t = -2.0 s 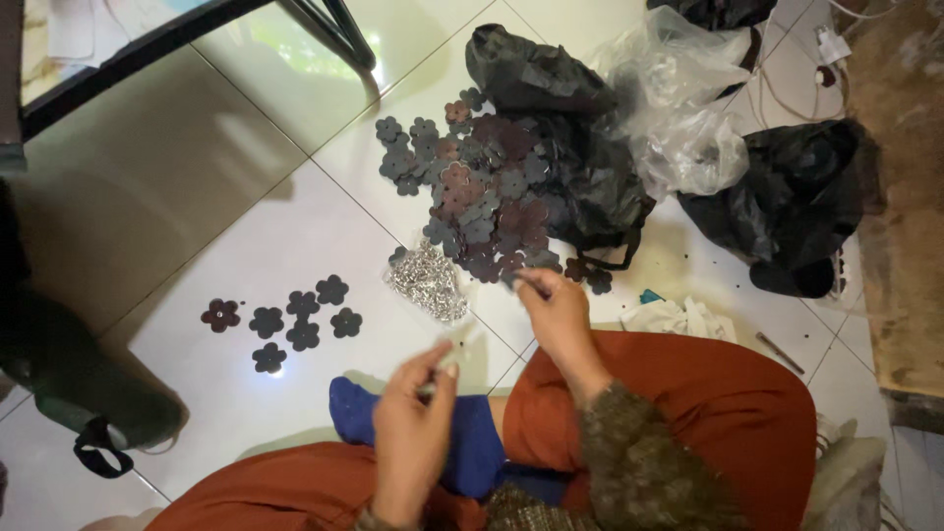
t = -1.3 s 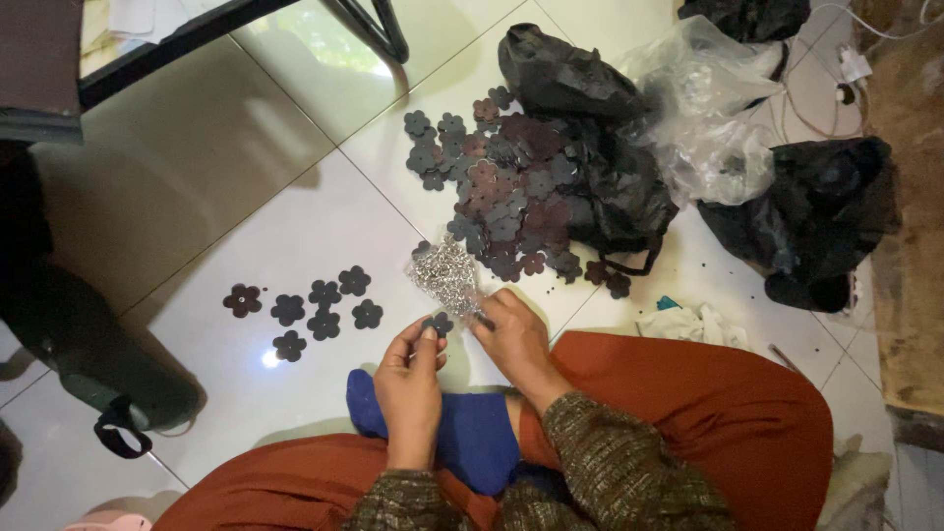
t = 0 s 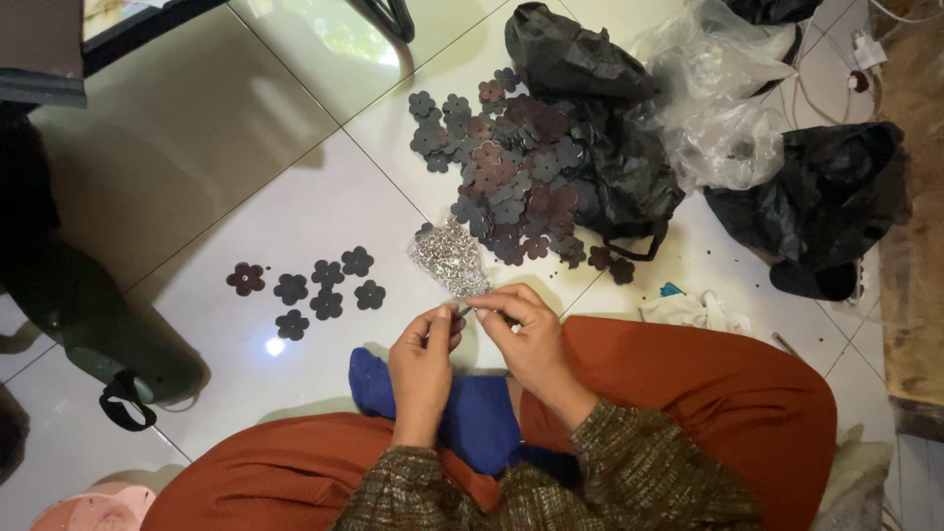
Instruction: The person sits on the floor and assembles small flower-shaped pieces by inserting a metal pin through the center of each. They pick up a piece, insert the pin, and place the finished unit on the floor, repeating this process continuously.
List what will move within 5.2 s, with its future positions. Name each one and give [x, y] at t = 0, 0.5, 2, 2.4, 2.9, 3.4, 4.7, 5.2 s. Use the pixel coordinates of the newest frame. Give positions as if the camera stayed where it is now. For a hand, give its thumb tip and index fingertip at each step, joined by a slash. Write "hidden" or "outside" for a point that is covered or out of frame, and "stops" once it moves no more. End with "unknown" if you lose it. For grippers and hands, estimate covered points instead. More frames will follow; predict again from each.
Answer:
dark flower-shaped piece: [459, 308] [452, 310] [456, 320] [361, 309] hidden hidden [337, 323] [337, 323]
brown and black flower-shaped piece: hidden hidden hidden hidden hidden hidden [512, 331] [451, 316]
left hand: [447, 313]/[453, 302] [456, 323]/[434, 286] [453, 326]/[433, 283] [371, 319]/[335, 286] [308, 330]/[259, 283] [346, 318]/[301, 285] [502, 335]/[487, 306] [444, 312]/[445, 301]
right hand: [483, 314]/[471, 300] [475, 324]/[464, 305] [479, 319]/[478, 304] [490, 300]/[489, 287] [530, 267]/[535, 253] [494, 263]/[517, 237] [525, 329]/[519, 306] [482, 300]/[484, 281]

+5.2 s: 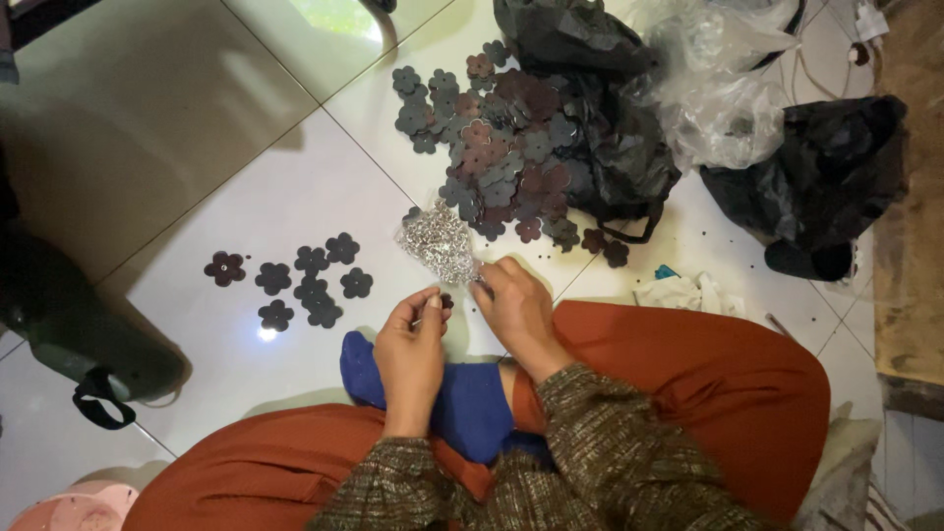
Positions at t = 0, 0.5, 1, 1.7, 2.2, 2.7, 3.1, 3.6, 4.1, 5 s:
brown and black flower-shaped piece: [443, 302] [450, 303] [452, 301] [459, 311] [454, 311] [450, 313] [300, 312] [314, 303] [329, 295] [329, 295]
brown and black flower-shaped piece: hidden hidden hidden hidden hidden [509, 286] [509, 286] [508, 286] [471, 308] [436, 297]
left hand: [435, 298]/[437, 287] [437, 300]/[441, 288] [446, 302]/[445, 286] [452, 311]/[457, 298] [448, 318]/[448, 295] [441, 315]/[438, 286] [305, 312]/[273, 285] [322, 293]/[299, 263] [469, 314]/[463, 300] [429, 296]/[428, 283]
right hand: [475, 285]/[476, 266] [479, 280]/[482, 272] [463, 305]/[460, 291] [462, 311]/[462, 286] [467, 311]/[457, 283] [465, 314]/[455, 285] [506, 281]/[506, 262] [504, 291]/[507, 268] [482, 313]/[478, 298] [470, 289]/[475, 284]

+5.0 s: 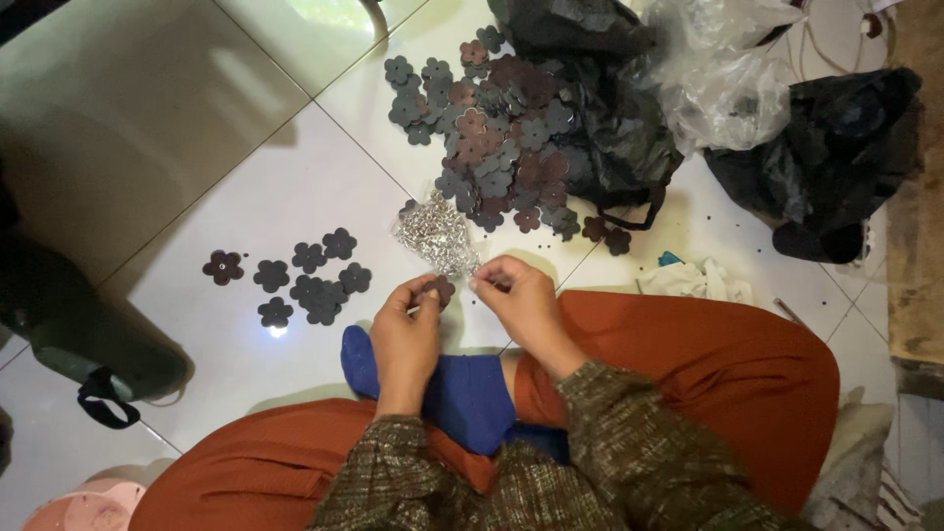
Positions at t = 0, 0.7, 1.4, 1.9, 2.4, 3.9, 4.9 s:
brown and black flower-shaped piece: [438, 292] [448, 292] [455, 296] [455, 295] [457, 283] [460, 287] [319, 296]
left hand: [432, 291]/[430, 278] [443, 293]/[442, 281] [448, 299]/[453, 286] [450, 303]/[436, 272] [457, 288]/[437, 261] [448, 294]/[427, 264] [405, 320]/[397, 336]
right hand: [473, 282]/[478, 278] [457, 297]/[453, 287] [461, 298]/[457, 281] [460, 302]/[457, 275] [464, 293]/[467, 251] [459, 295]/[466, 236] [534, 217]/[552, 203]

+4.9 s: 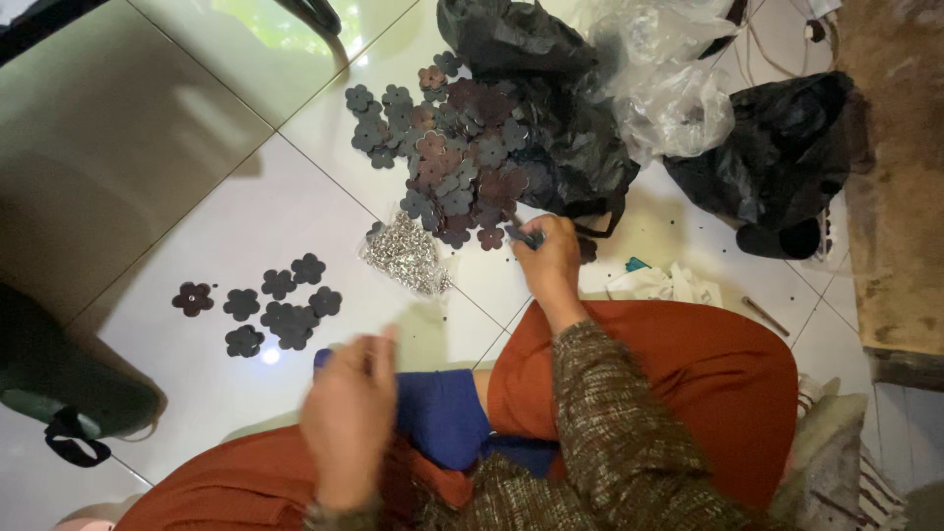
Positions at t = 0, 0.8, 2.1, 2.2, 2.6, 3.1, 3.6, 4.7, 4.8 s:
dark gray flower-shaped piece: [524, 236] [462, 298] [448, 329] [447, 330] [446, 330] [445, 331] [438, 324] [446, 311] [448, 312]
dark gray flower-shaped piece: [531, 239] [487, 310] [533, 238] stops
clear bag of metal pins: [404, 254] [404, 254] [411, 264] [411, 260] [419, 261] [419, 259] [420, 249] [419, 239] [419, 239]
left hand: [385, 342]/[378, 359] [452, 299]/[451, 289] [433, 317]/[446, 307] [433, 319]/[444, 310] [431, 321]/[441, 312] [432, 324]/[441, 312] [423, 318]/[432, 309] [427, 312]/[428, 294] [431, 311]/[430, 291]
right hand: [509, 232]/[525, 218] [482, 319]/[477, 295] [397, 238]/[395, 232] [403, 236]/[399, 229] [417, 228]/[411, 220] [414, 224]/[408, 218] [408, 209]/[398, 180] [469, 330]/[469, 323] [471, 336]/[470, 329]

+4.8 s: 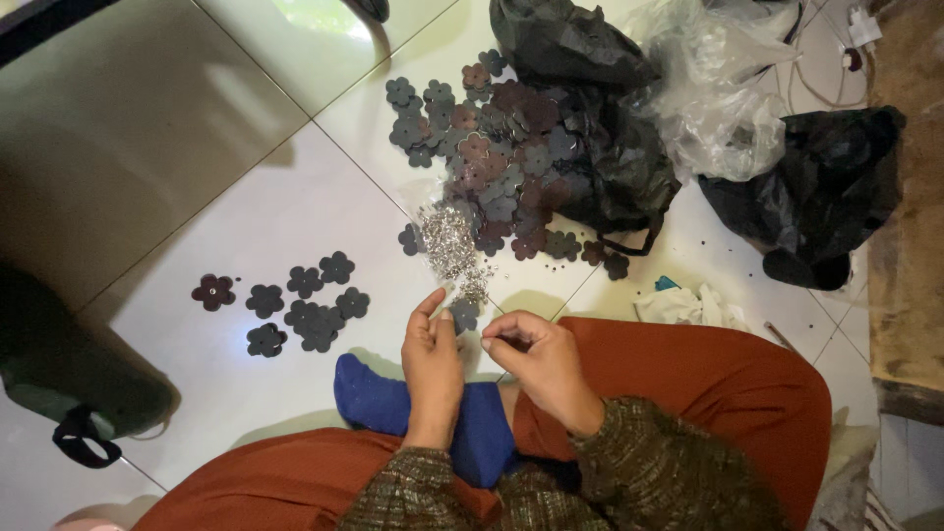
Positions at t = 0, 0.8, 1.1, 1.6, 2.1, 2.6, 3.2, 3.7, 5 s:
dark gray flower-shaped piece: [463, 314] [464, 304] [464, 303] [464, 305] [464, 306] [455, 308] [463, 310] [460, 325] [273, 304]
left hand: [447, 312]/[446, 291] [465, 321]/[416, 279] [463, 320]/[420, 282] [460, 318]/[416, 279] [461, 320]/[414, 278] [454, 317]/[402, 278] [455, 325]/[400, 276] [462, 328]/[429, 273] [432, 365]/[395, 322]
right hand: [488, 341]/[486, 334] [477, 313]/[479, 301] [476, 314]/[474, 300] [479, 315]/[474, 302] [475, 312]/[476, 303] [477, 332]/[461, 308] [469, 318]/[468, 303] [478, 325]/[480, 316] [516, 249]/[524, 242]

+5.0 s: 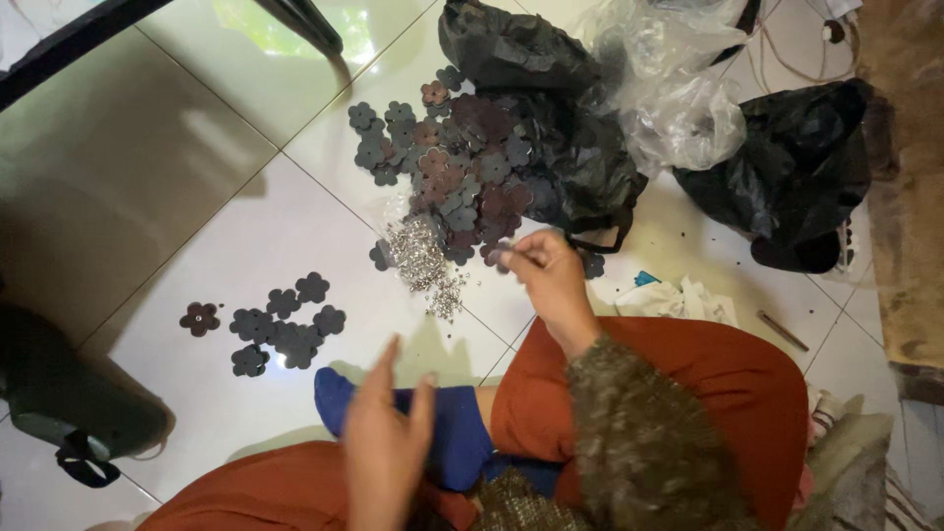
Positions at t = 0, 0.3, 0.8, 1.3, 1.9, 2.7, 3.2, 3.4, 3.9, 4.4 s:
maroon flower-shaped piece: [509, 257] [480, 322] [419, 328] [425, 326] [425, 326] [436, 331] [441, 329] [443, 329] [451, 331] [449, 336]
left hand: [427, 378]/[390, 338] [470, 345]/[463, 324] [409, 327]/[412, 320] [413, 334]/[404, 310] [414, 336]/[415, 318] [431, 340]/[428, 315] [438, 341]/[432, 316] [438, 339]/[436, 314] [443, 341]/[432, 308] [445, 346]/[434, 310]
right hand: [505, 258]/[514, 250] [490, 324]/[485, 311] [488, 313]/[486, 306] [471, 324]/[474, 319] [473, 330]/[478, 325] [451, 334]/[450, 327] [453, 336]/[454, 329] [455, 337]/[456, 315] [461, 337]/[453, 308] [459, 345]/[449, 309]

